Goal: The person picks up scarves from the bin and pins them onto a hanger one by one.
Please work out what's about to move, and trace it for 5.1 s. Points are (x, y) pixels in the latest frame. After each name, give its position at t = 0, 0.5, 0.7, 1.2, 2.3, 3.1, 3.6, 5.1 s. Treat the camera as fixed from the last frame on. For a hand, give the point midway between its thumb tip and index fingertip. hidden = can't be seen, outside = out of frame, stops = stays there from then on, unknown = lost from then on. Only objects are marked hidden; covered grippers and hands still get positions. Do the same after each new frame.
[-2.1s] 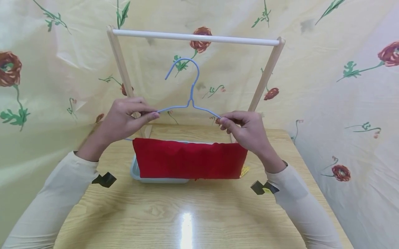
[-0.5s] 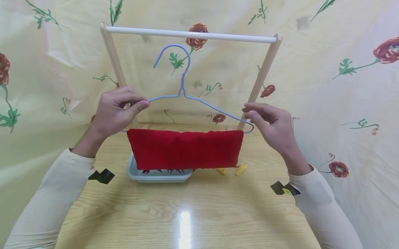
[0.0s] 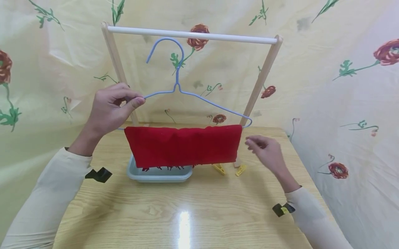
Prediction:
yellow clothespin: (219, 168) (219, 168) hidden hidden hidden (246, 152) (253, 145) (218, 119)
right hand: (253, 140) (229, 162) (225, 163) (221, 163) (234, 159) (250, 152) (260, 145) (229, 118)

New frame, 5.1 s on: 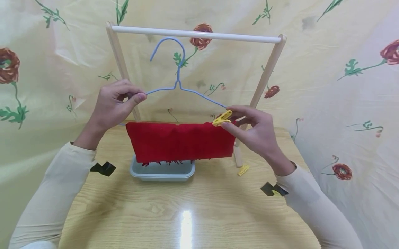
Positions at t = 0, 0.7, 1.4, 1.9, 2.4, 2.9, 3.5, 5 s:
blue wire hanger: (178, 84) (181, 83) (182, 84) (184, 84) (184, 83) (185, 84) (186, 88) (178, 84)
yellow clothespin: (222, 118) (181, 111) (158, 114) (147, 116) (139, 118) (136, 121) (135, 128) (129, 120)
left hand: (151, 97) (153, 96) (156, 96) (157, 96) (157, 96) (157, 96) (158, 101) (152, 97)
right hand: (232, 117) (190, 110) (165, 111) (154, 112) (146, 112) (142, 113) (140, 122) (176, 117)

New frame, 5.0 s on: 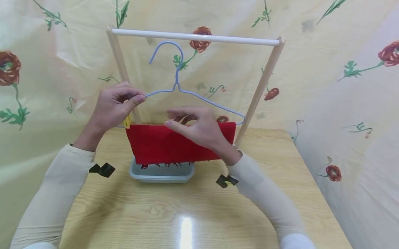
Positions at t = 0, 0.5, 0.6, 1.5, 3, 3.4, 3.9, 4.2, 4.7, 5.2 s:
yellow clothespin: (243, 170) (243, 170) (243, 170) (243, 170) (243, 170) (242, 169) (241, 170) (243, 169) (244, 162) (248, 152)
right hand: (174, 119) (210, 117) (221, 117) (266, 138) (251, 166) (251, 167) (252, 170) (254, 170) (255, 164) (260, 153)

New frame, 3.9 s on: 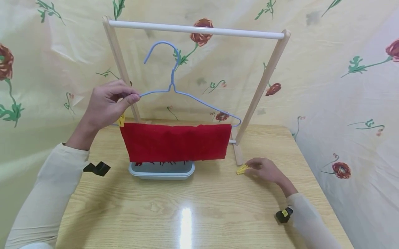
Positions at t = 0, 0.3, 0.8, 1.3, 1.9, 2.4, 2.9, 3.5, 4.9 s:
blue wire hanger: (172, 87) (172, 86) (173, 86) (173, 86) (174, 86) (172, 87) (176, 88) (177, 89) (179, 93)
yellow clothespin: (243, 169) (245, 168) (247, 162) (252, 151) (256, 139) (252, 128) (246, 125) (243, 125) (235, 124)
right hand: (253, 168) (255, 167) (257, 162) (262, 151) (265, 139) (262, 128) (256, 125) (252, 125) (241, 126)

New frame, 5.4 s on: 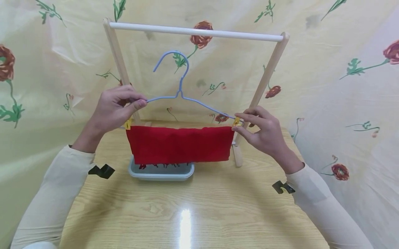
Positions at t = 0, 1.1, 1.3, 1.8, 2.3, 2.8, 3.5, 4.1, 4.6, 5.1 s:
blue wire hanger: (180, 94) (179, 96) (179, 96) (182, 97) (182, 97) (183, 96) (186, 95) (199, 89) (210, 88) (221, 86)
red fringed scarf: (180, 145) (180, 148) (181, 148) (183, 147) (182, 148) (183, 147) (188, 149) (195, 146) (203, 146) (212, 145)
yellow clothespin: (128, 124) (128, 127) (130, 126) (131, 127) (131, 127) (132, 127) (135, 128) (143, 119) (153, 116) (163, 112)
yellow clothespin: (236, 122) (235, 129) (236, 129) (237, 131) (236, 132) (236, 132) hidden hidden hidden hidden
left hand: (152, 104) (153, 107) (153, 107) (155, 107) (155, 107) (156, 108) (162, 108) (151, 99) (133, 90) (133, 98)
right hand: (241, 123) (246, 108) (238, 105) (216, 106) (210, 110) (212, 113) (217, 110) (228, 105) (239, 104) (248, 105)

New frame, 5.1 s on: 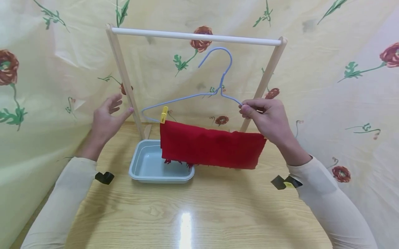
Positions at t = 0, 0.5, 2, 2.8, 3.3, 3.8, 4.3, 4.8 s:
blue wire hanger: (220, 89) (232, 86) (251, 62) (238, 51) (232, 52) (225, 62) (220, 70) (218, 70)
red fringed scarf: (211, 147) (220, 143) (238, 129) (229, 118) (226, 116) (220, 122) (216, 124) (213, 123)
yellow clothespin: (164, 115) (174, 110) (194, 85) (186, 75) (187, 74) (181, 81) (180, 86) (180, 82)
yellow clothespin: hidden (277, 136) (298, 126) (285, 112) (276, 112) (267, 117) (258, 122) (254, 124)
left hand: (134, 101) (141, 103) (141, 108) stops
right hand: (247, 107) (258, 104) (277, 85) (263, 72) (256, 72) (248, 80) (242, 88) (238, 90)

